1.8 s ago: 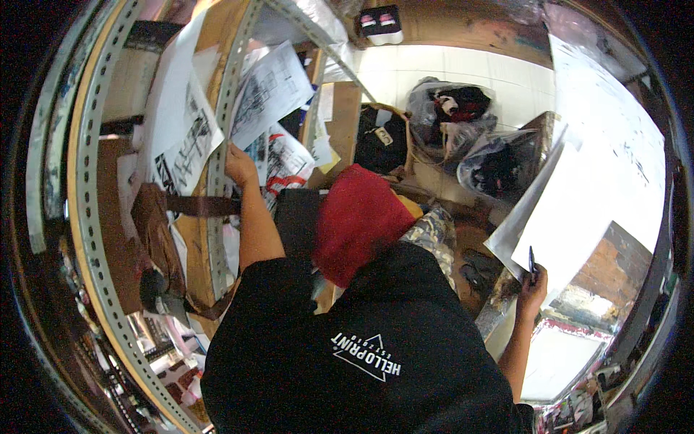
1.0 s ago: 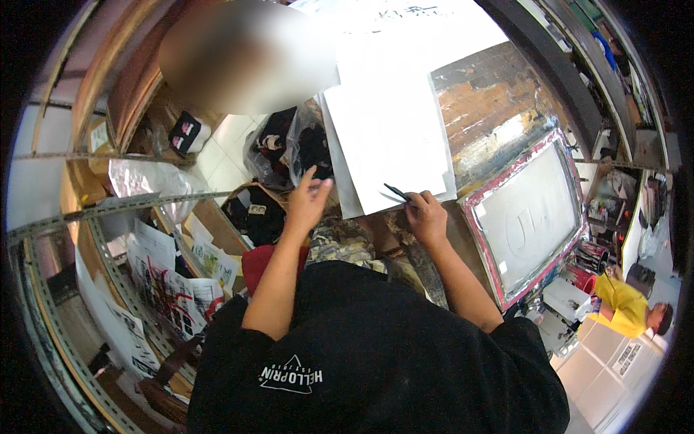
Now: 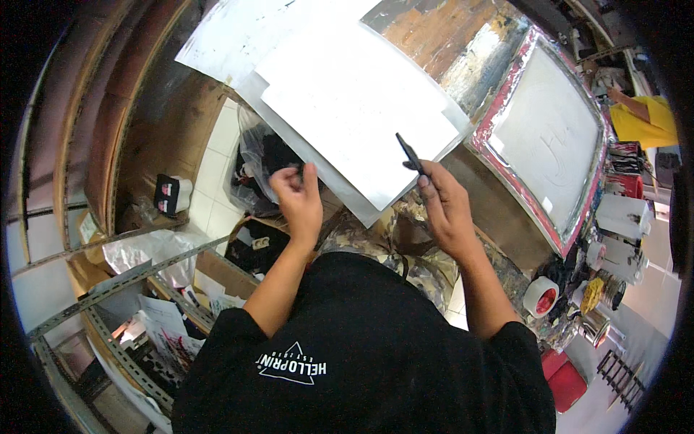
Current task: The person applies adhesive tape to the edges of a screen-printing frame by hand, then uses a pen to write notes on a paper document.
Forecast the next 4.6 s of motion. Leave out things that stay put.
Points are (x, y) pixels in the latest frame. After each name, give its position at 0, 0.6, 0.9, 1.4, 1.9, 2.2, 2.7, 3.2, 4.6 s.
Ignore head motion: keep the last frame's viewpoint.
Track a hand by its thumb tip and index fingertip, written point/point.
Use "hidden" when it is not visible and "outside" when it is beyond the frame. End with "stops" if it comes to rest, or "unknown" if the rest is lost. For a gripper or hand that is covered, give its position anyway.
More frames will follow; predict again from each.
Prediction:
black pen: (410, 154) (376, 223) (423, 204) (414, 141) (410, 143) (404, 143) (405, 145) (404, 144) (416, 132)
left hand: (317, 170)/(299, 164) (320, 195)/(330, 196) (321, 143)/(306, 143) (364, 164)/(343, 130) (366, 158)/(341, 149) stops
right hand: (418, 187)/(410, 169) (378, 231)/(376, 225) (425, 198)/(414, 185) (383, 142)/(382, 137) (382, 140)/(382, 139) (381, 142)/(378, 139) (380, 142)/(380, 139) (383, 140)/(381, 140) (392, 129)/(392, 133)

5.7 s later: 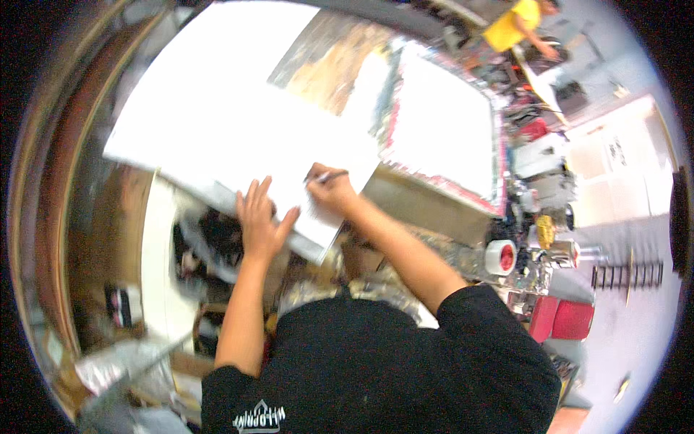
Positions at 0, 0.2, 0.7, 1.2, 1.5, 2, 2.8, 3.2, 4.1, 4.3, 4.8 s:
stack of white paper sheets: (301, 168) (283, 154) (275, 157) (270, 167) (278, 175) (281, 179) stops
black pen: (327, 176) (328, 168) (348, 156) (355, 159) (343, 164) (339, 172) (339, 172) (339, 172) (343, 168) stops
left hand: (298, 209)/(276, 204) (297, 206)/(272, 180) (297, 205)/(274, 205) stops
right hand: (311, 182)/(310, 178) (311, 177)/(311, 178) (336, 149)/(334, 136) (340, 153)/(335, 140) (321, 168)/(321, 168) (318, 175)/(319, 175) (317, 173)/(319, 174) (317, 171)/(320, 173) (322, 168)/(323, 172) stops

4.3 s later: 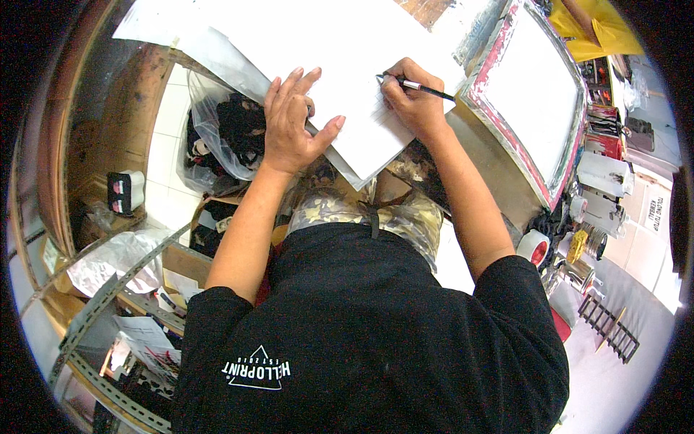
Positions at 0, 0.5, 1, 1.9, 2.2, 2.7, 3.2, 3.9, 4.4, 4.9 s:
black pen: (415, 86) (416, 87) (416, 86) (443, 84) (434, 80) (427, 79) (425, 79) (452, 72) (433, 72) (435, 73)
right hand: (390, 77)/(390, 81) (390, 76)/(392, 79) (389, 75)/(392, 78) (412, 67)/(412, 72) (404, 71)/(405, 76) (400, 72)/(401, 76) (399, 70)/(400, 73) (423, 59)/(422, 61) (406, 65)/(407, 70) (407, 65)/(407, 69)

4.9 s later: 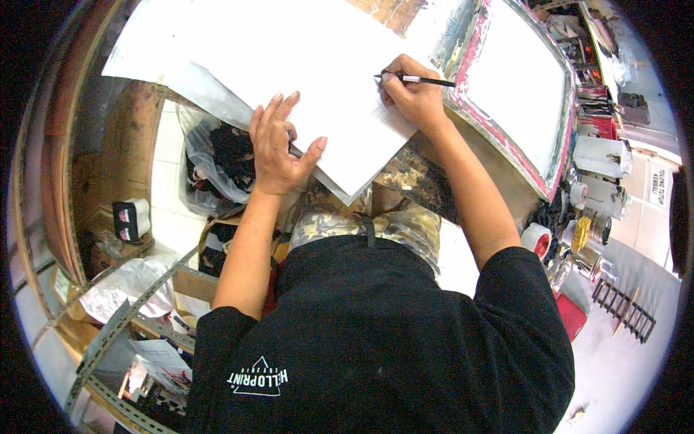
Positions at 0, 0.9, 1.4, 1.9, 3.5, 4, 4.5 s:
black pen: (414, 79) (410, 83) (420, 76) (426, 77) (420, 74) (398, 109) (376, 121)
right hand: (386, 75)/(386, 79) (385, 76)/(385, 77) (391, 70)/(392, 74) (398, 67)/(397, 75) (397, 66)/(400, 68) (366, 102)/(365, 100) (348, 119)/(350, 121)

